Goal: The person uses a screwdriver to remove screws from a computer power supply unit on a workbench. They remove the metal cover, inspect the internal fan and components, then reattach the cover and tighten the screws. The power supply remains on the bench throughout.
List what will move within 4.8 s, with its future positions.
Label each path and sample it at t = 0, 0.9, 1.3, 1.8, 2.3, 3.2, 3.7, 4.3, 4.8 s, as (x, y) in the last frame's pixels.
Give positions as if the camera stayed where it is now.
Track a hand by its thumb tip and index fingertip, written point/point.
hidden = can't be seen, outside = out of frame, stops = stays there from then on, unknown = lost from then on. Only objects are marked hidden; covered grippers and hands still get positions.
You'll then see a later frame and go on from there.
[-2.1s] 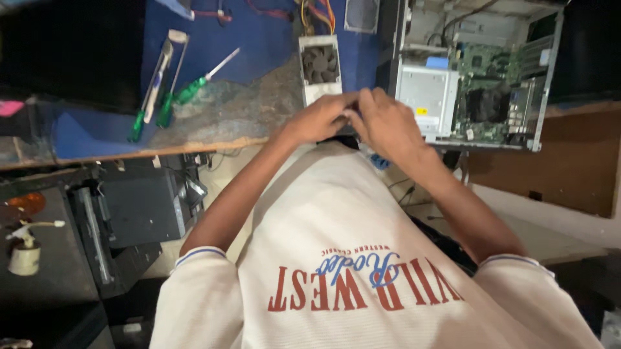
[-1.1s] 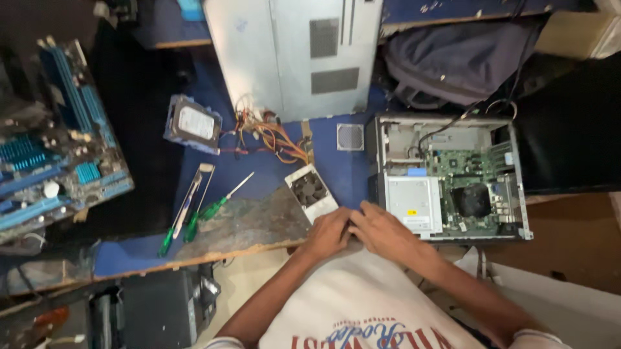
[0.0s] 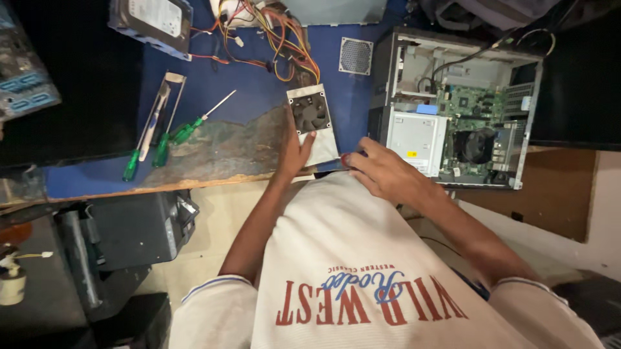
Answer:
silver power supply unit with fan: (312, 124) (314, 116) (314, 114) (318, 115) (319, 113) (342, 118) (340, 115) (339, 115) (345, 116)
red and blue handled screwdriver: (346, 160) (350, 159) (352, 153) (352, 155) (353, 158) (389, 165) (384, 169) (393, 164) (392, 163)
left hand: (315, 129)/(286, 103) (319, 119)/(292, 88) (323, 119)/(292, 89) (328, 126)/(295, 100) (328, 124)/(295, 97) (346, 135)/(317, 109) (347, 132)/(316, 108) (348, 130)/(315, 105) (353, 135)/(322, 111)
right hand: (352, 176)/(352, 163) (361, 169)/(360, 156) (353, 154)/(364, 130) (354, 156)/(372, 146) (362, 170)/(366, 154) (395, 171)/(388, 161) (394, 186)/(377, 165) (396, 158)/(394, 168) (395, 170)/(387, 161)

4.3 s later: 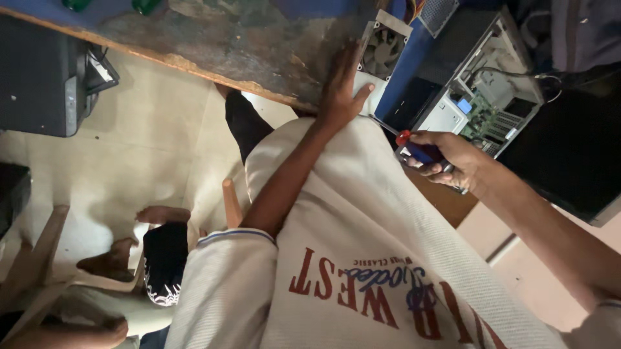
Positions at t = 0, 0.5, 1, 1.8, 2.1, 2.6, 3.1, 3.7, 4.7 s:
silver power supply unit with fan: (377, 63) (378, 67) (379, 66) (365, 62) (356, 58) (353, 54) (355, 54) (354, 54) (349, 54)
red and blue handled screwdriver: (406, 140) (408, 140) (405, 128) (428, 109) (436, 42) (430, 33) (429, 31) (429, 32) (419, 10)
left hand: (374, 83)/(360, 38) (372, 90)/(359, 47) (371, 87)/(358, 44) (362, 80)/(348, 31) (355, 75)/(341, 26) (351, 70)/(338, 21) (355, 69)/(341, 17) (353, 70)/(340, 17) (348, 72)/(335, 22)
right hand: (413, 136)/(402, 143) (411, 149)/(401, 135) (417, 148)/(392, 118) (449, 109)/(476, 110) (457, 46)/(491, 42) (447, 33)/(477, 31) (449, 28)/(480, 26) (445, 37)/(479, 29) (429, 7)/outside

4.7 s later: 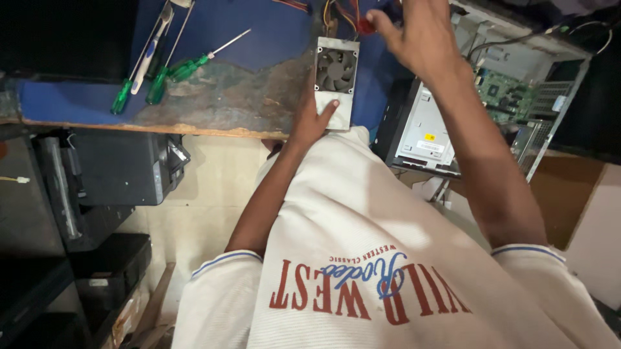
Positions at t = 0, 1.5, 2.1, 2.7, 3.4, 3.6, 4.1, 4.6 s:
silver power supply unit with fan: (335, 82) (344, 89) (363, 90) (358, 89) (353, 88) (342, 87) (336, 83) (336, 83)
red and blue handled screwdriver: (368, 24) (373, 22) (409, 44) (416, 49) (423, 54) (394, 74) (215, 101) (147, 34)
left hand: (339, 98)/(313, 61) (361, 78)/(323, 41) (383, 83)/(351, 42) (389, 101)/(369, 62) (376, 74)/(341, 32) (349, 66)/(313, 37) (230, 103)/(219, 100) (156, 51)/(150, 30)
right hand: (374, 19)/outside (394, 21)/(404, 6) (419, 43)/(414, 52) (458, 53)/(464, 38) (432, 65)/(436, 41) (395, 95)/(401, 78) (310, 149)/(301, 129) (323, 166)/(321, 152)

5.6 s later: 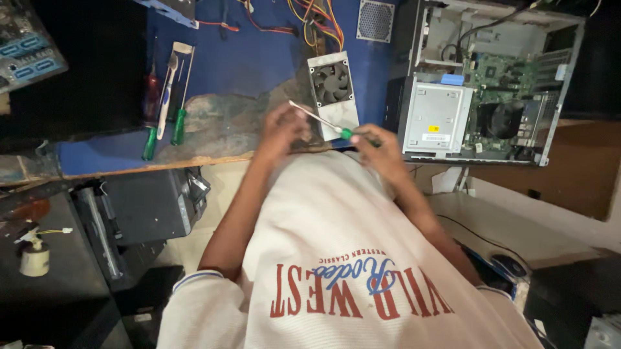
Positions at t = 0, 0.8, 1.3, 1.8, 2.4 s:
silver power supply unit with fan: (333, 94) (336, 96) (336, 97) (337, 98) (342, 102)
green screwdriver with white collar: (337, 129) (383, 70) (375, 65) (373, 66) (366, 54)
left hand: (306, 120)/(306, 113) (332, 115)/(324, 102) (333, 119)/(309, 74) (335, 122)/(309, 70) (345, 134)/(321, 77)
right hand: (354, 140)/(352, 138) (398, 78)/(403, 73) (390, 70)/(395, 64) (386, 70)/(385, 65) (382, 65)/(381, 73)

